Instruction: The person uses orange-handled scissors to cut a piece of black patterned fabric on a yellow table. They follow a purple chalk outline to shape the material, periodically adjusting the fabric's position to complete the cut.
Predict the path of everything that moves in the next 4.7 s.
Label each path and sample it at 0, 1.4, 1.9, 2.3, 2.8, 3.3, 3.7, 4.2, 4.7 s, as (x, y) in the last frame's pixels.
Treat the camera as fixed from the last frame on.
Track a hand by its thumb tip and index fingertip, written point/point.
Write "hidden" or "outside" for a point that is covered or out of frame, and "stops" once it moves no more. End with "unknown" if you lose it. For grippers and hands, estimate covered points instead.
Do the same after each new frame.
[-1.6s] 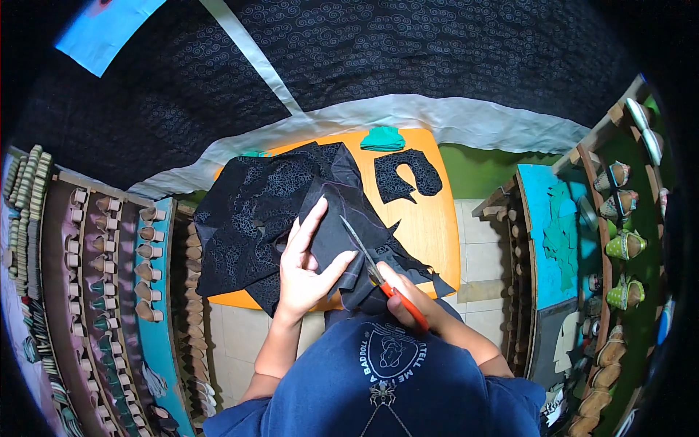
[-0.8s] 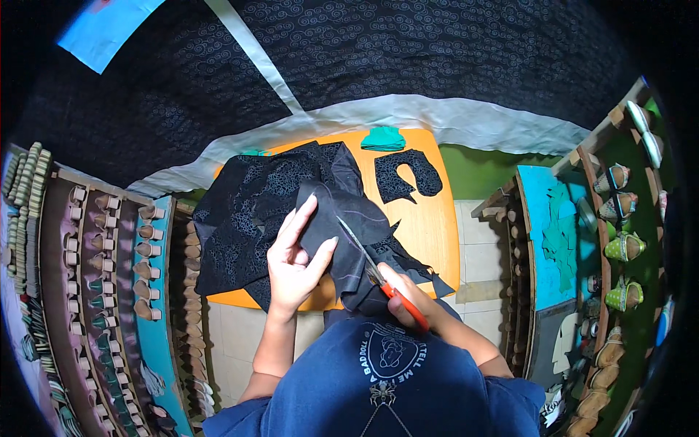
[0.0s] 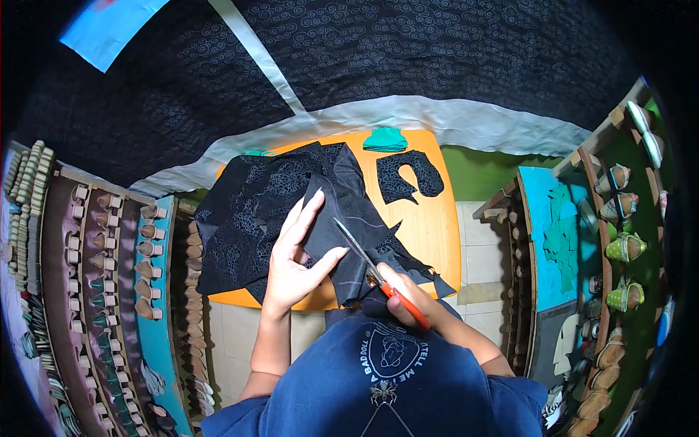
black fabric piece with purple chalk outline: (342, 232) (346, 237) (348, 236) (349, 237) (354, 240) (355, 242) (358, 246) stops
left hand: (346, 255)/(321, 197) (347, 255)/(317, 198) (351, 257)/(318, 195) (353, 260)/(322, 195) (356, 262)/(317, 193) (354, 261)/(321, 197) (353, 257)/(332, 202) (354, 260)/(331, 203) (356, 264)/(338, 198)
right hand: (390, 303)/(384, 287) (392, 300)/(384, 285) (378, 298)/(379, 283) (377, 303)/(374, 280) (377, 298)/(374, 272) stops

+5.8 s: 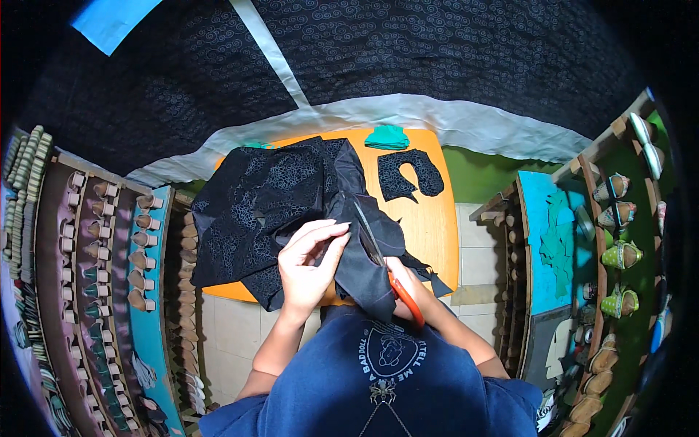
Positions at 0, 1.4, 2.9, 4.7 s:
orange-handled scissors: (384, 265) (384, 263) (386, 263) (393, 251)
black fabric piece with purple chalk outline: (362, 249) (358, 250) (356, 247) (347, 239)
left hand: (343, 242)/(343, 229) (347, 243)/(351, 226) (352, 250)/(358, 227) (347, 233)/(333, 210)
right hand: (372, 301)/(377, 262) (377, 297)/(385, 276) (382, 293)/(390, 278) (383, 285)/(396, 267)

